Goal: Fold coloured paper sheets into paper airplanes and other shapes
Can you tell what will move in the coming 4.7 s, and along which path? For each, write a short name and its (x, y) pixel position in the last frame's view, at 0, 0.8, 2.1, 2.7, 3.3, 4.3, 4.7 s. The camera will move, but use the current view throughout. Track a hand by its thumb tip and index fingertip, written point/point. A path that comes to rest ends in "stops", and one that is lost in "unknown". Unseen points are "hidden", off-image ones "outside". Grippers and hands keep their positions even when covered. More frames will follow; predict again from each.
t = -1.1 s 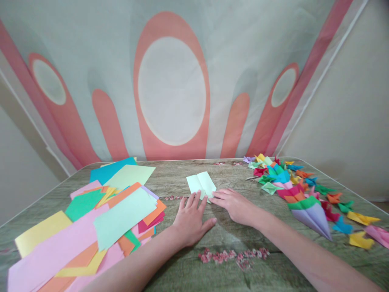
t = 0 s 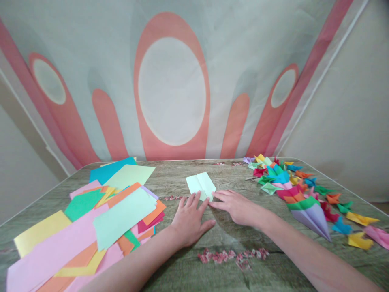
pale green folded paper: (201, 185) (202, 185) (202, 185) (202, 186) (203, 184) (217, 183) (213, 178)
left hand: (215, 221)/(210, 199) (214, 220)/(210, 199) (211, 218)/(210, 200) (196, 209)/(195, 193) (209, 214)/(208, 200) (204, 195)/(209, 197) (203, 194)/(206, 193)
right hand: (227, 209)/(210, 204) (229, 209)/(210, 202) (224, 209)/(209, 204) (223, 209)/(209, 205) (216, 208)/(208, 204) (219, 201)/(210, 194) (212, 205)/(205, 196)

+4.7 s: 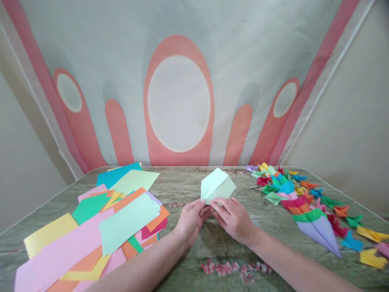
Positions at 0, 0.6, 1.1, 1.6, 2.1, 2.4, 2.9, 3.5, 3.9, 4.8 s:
pale green folded paper: (218, 186) (222, 188) (212, 195) (210, 196) (210, 196) stops
left hand: (208, 201)/(210, 201) (211, 204)/(216, 202) (205, 207)/(200, 184) (203, 210)/(209, 202) (209, 215)/(212, 214) (208, 213)/(207, 214) (207, 207)/(206, 209) (210, 214)/(213, 210) (213, 219)/(215, 212) (213, 219)/(214, 210)
right hand: (216, 213)/(210, 203) (219, 211)/(211, 202) (221, 209)/(213, 206) (219, 213)/(213, 212) (219, 212)/(216, 214) (218, 209)/(219, 212) (217, 205)/(220, 210) (218, 207)/(221, 210) (218, 208)/(216, 205) (219, 212)/(213, 211)

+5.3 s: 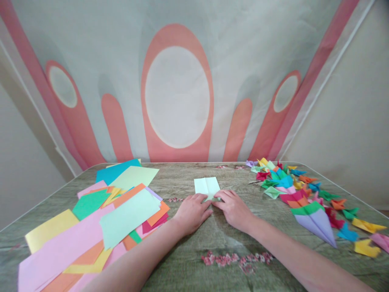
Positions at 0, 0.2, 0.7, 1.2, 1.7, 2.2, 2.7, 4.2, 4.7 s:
pale green folded paper: (207, 187) (207, 187) (207, 186) (207, 187) (209, 188) (210, 189) (209, 191) (216, 194) (215, 194)
left hand: (212, 212)/(213, 204) (213, 213)/(213, 204) (212, 214)/(212, 202) (212, 216)/(212, 203) (209, 212)/(206, 206) (208, 208)/(205, 208) (207, 205)/(206, 207) (205, 208)/(212, 205) (206, 209)/(210, 208)
right hand: (218, 207)/(211, 205) (219, 205)/(215, 206) (219, 204)/(212, 200) (221, 203)/(208, 199) (219, 205)/(209, 202) (216, 206)/(216, 207) (214, 207)/(208, 204) (215, 212)/(211, 210) (216, 210)/(214, 213)

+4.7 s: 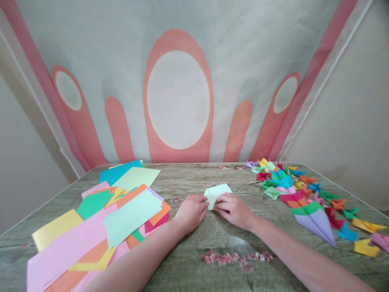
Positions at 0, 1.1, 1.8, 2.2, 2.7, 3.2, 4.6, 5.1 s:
left hand: (207, 209)/(211, 208) (209, 203)/(209, 202) (214, 216)/(213, 210) (215, 216)/(214, 209) (222, 226)/(218, 213) (228, 235)/(220, 214) (227, 231)/(220, 214) (227, 231)/(220, 215)
right hand: (217, 210)/(215, 212) (217, 201)/(221, 205) (218, 201)/(222, 205) (218, 202)/(223, 205) stops

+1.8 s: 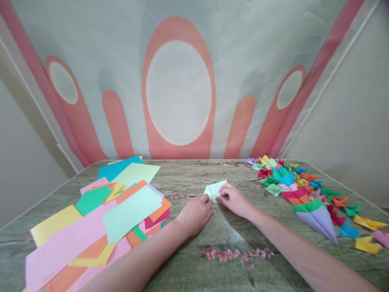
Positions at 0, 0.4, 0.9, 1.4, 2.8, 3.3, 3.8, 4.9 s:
left hand: (215, 212)/(214, 207) (216, 212)/(215, 205) (223, 223)/(219, 209) (229, 231)/(221, 210) (228, 227)/(221, 210) (228, 227)/(221, 211) (228, 227)/(222, 209) (222, 217)/(215, 202)

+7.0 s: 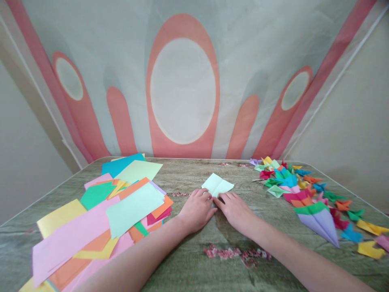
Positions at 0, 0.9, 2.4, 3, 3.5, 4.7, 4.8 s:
pale green folded paper: (216, 184) (209, 187) (206, 189) (207, 188) stops
right hand: (220, 206)/(215, 201) (221, 203)/(218, 200) (219, 200)/(217, 201) (222, 206)/(219, 206) (221, 206)/(220, 207) (221, 201)/(219, 202) (221, 202)/(219, 202)

